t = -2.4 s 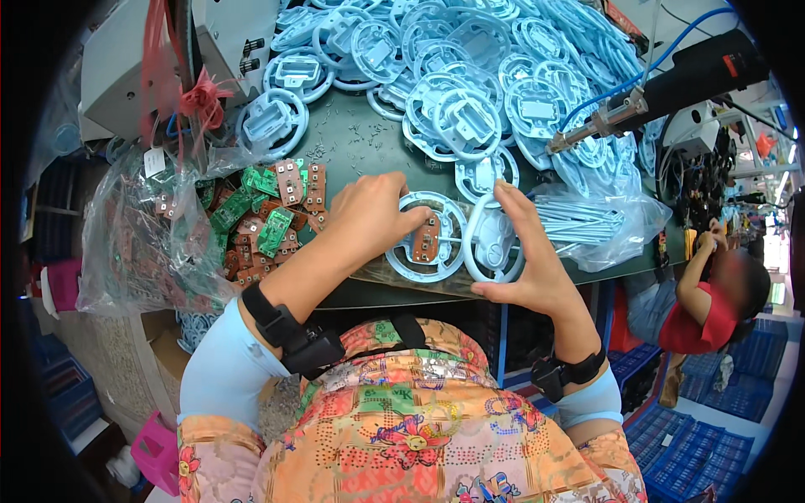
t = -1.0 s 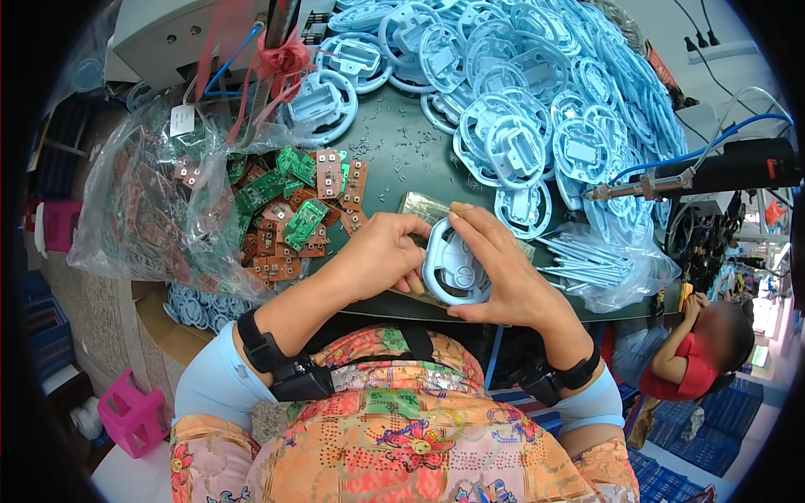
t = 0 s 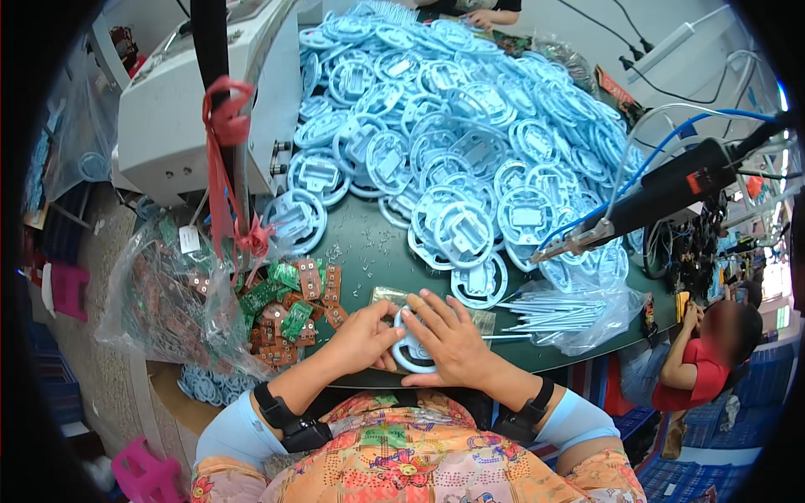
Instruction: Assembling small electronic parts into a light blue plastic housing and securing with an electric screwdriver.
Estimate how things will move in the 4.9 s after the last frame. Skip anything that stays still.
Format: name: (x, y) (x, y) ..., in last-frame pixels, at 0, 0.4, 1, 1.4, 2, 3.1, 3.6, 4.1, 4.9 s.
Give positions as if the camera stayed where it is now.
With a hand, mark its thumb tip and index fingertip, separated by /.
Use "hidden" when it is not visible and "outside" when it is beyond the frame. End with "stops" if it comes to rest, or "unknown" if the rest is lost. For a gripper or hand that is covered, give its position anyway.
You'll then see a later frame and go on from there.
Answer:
light blue round housing base with circuit board and antenna: (416, 341) (419, 328) (413, 325) (409, 338) (413, 329) (414, 331) (414, 327) (416, 329) (414, 320)
black electric screwdriver: (660, 192) (657, 191) (637, 208) (625, 247) (584, 233) (513, 262) (490, 222) (620, 262) (635, 282)
left hand: (403, 330)/(400, 321) (385, 339)/(398, 325) (395, 319)/(398, 301) (406, 311)/(403, 302) (404, 364)/(395, 306) (404, 360)/(389, 294) (410, 360)/(391, 292) (423, 360)/(432, 300) (421, 353)/(420, 290)
right hand: (407, 378)/(407, 313) (634, 219)/(644, 184) (657, 177)/(621, 116) (672, 223)/(645, 178) (593, 204)/(551, 204) (514, 252)/(474, 214) (410, 228)/(429, 174) (629, 231)/(600, 213) (673, 252)/(630, 230)

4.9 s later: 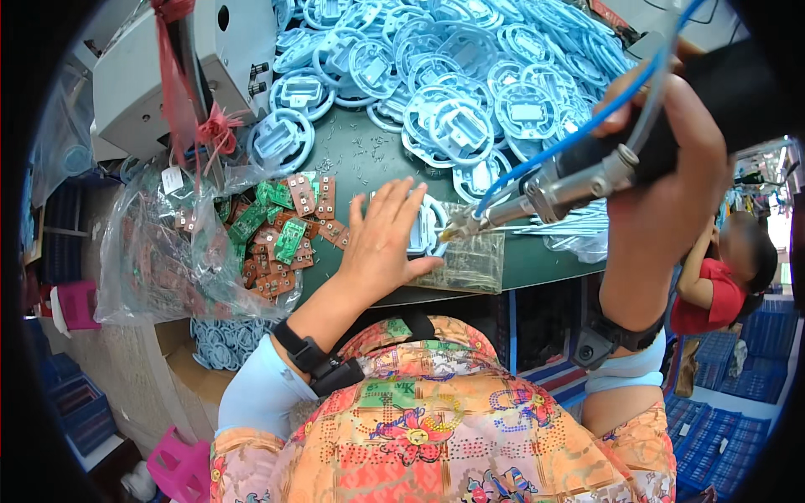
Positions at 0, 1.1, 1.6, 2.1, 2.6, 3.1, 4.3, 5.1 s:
light blue round housing base with circuit board and antenna: (418, 229) (411, 229) (414, 229) (412, 224) (407, 225) (408, 226) (370, 233) (408, 189)
light blue steering-wheel cover: hidden hidden hidden hidden hidden hidden (376, 231) (415, 186)
black electric screwdriver: (654, 138) (605, 139) (566, 192) (553, 172) (651, 133) (622, 156) (652, 75) (652, 75)
left hand: (429, 267)/(420, 194) (415, 267)/(397, 193) (421, 265)/(395, 194) (410, 259)/(396, 194) (437, 267)/(447, 233) (437, 261)/(449, 242) (364, 262)/(356, 216) (402, 197)/(390, 196)
right hand: (686, 87)/(635, 70) (592, 96)/(553, 77) (561, 152)/(522, 88) (504, 169)/(505, 101) (672, 102)/(626, 95) (608, 123)/(592, 107) (440, 243)/(456, 229) (440, 246)/(448, 227)

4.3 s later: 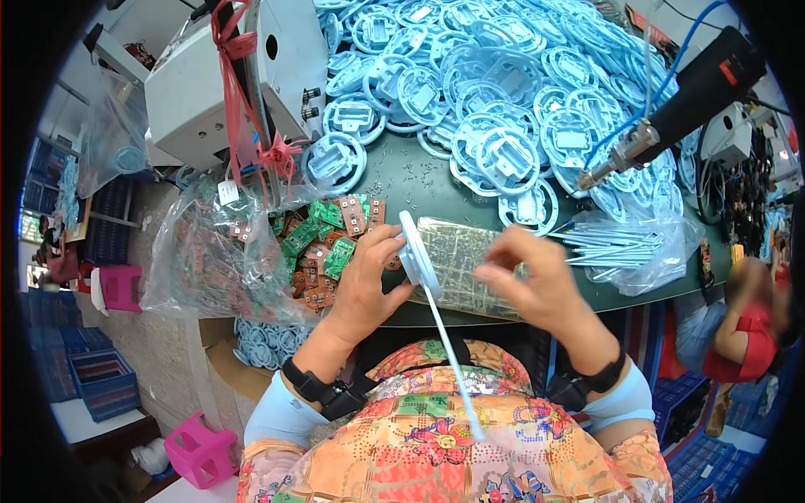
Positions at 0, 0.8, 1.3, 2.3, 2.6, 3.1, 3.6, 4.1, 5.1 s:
light blue round housing base with circuit board and antenna: (416, 255) (455, 215) (469, 221) hidden hidden hidden hidden hidden hidden
light blue steering-wheel cover: (423, 254) (463, 213) (478, 220) hidden hidden hidden hidden hidden hidden
light blue round housing base: (333, 163) (333, 163) (333, 163) (333, 163) (341, 165) (477, 222) (491, 254) (489, 256) (480, 261)
small brown circuit board: hidden hidden hidden hidden hidden hidden (433, 276) (415, 273) (475, 260)
left hand: (409, 281)/(403, 239) (449, 223)/(438, 220) (454, 188)/(454, 243) (320, 340)/(314, 324) (361, 259)/(364, 242) (377, 224)/(373, 213) (411, 268)/(426, 260) (407, 278)/(417, 262) (469, 263)/(480, 254)
right hand: (481, 271)/(498, 258) (482, 273)/(492, 255) (469, 268)/(495, 266) (404, 193)/(401, 182) (361, 168)/(338, 157) (504, 235)/(492, 225) (519, 274)/(519, 262) (520, 291)/(507, 268) (500, 306)/(494, 284)

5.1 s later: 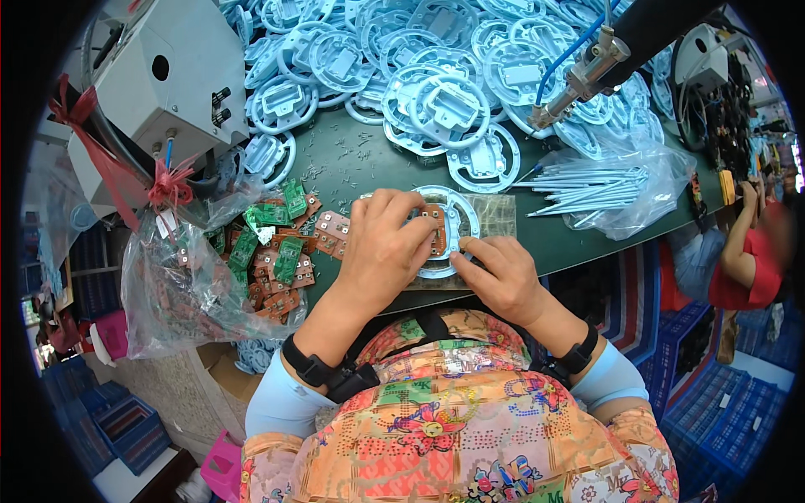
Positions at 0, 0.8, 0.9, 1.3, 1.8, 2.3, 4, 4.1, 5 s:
black electric screwdriver: (639, 35) (639, 35) (639, 35) (639, 35) (639, 35) (639, 35) (669, 47) (661, 51) (559, 79)
thin light blue antenna rod: hidden (565, 209) (553, 217) (544, 247) (508, 232) (503, 225) (494, 233) stops
left hand: (426, 235)/(436, 224) (420, 258)/(429, 226) (423, 257)/(431, 226) (439, 274)/(435, 225) (438, 274)/(419, 225) stops
right hand: (472, 275)/(460, 254) (570, 217)/(565, 205) (562, 218)/(558, 206) (528, 244)/(526, 235) (502, 236)/(501, 226) (500, 230)/(499, 220) (677, 11)/outside (675, 5)/outside (536, 32)/outside

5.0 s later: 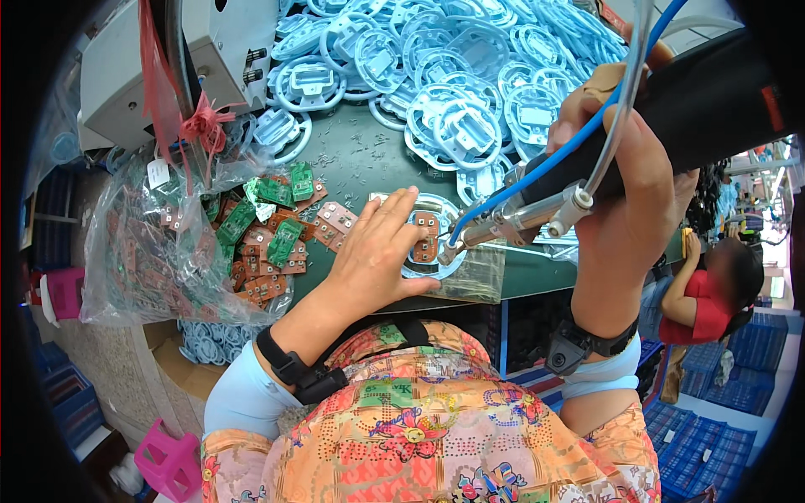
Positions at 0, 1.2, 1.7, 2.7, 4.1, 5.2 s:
black electric screwdriver: (635, 145) (639, 117) (613, 102) (650, 171) (727, 173) (713, 88)
light blue round housing base: (426, 238) (427, 238) (429, 236) (429, 221) (431, 224) (427, 237)
small brown circuit board: (425, 238) (426, 238) (426, 237) (428, 220) (430, 224) (427, 237)
thin light blue antenna rod: (506, 248) (494, 243) (500, 247) hidden hidden (480, 227)
left hand: (428, 284)/(418, 232) (418, 288)/(422, 237) (417, 285)/(424, 233) (415, 266)/(425, 229) (419, 271)/(424, 229) (401, 251)/(397, 207)
right hand: (621, 109)/(587, 57) (671, 80)/(617, 72) (612, 53)/(597, 23) (670, 122)/(641, 58) (738, 132)/(739, 113) (436, 36)/outside

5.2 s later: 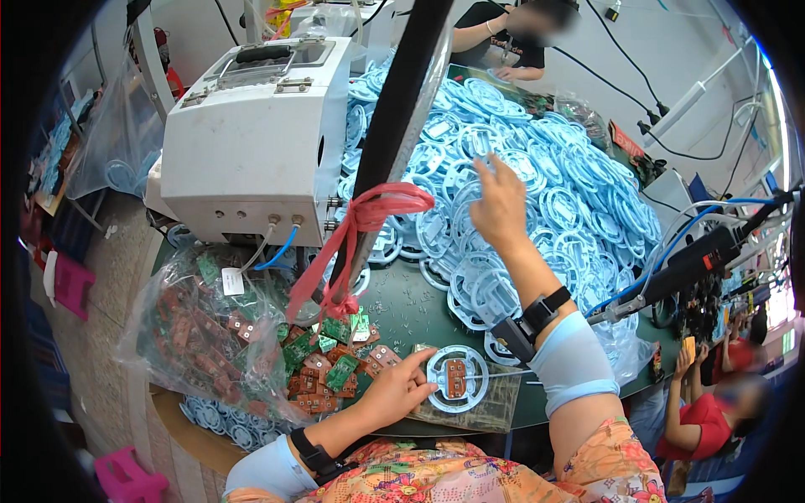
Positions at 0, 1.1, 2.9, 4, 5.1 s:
light blue steering-wheel cover: hidden hidden (508, 159) (445, 331) (447, 382)
right hand: (480, 199)/(477, 158) (458, 255)/(461, 238) (506, 178)/(519, 169) (476, 317)/(473, 313) (437, 417)/(448, 352)

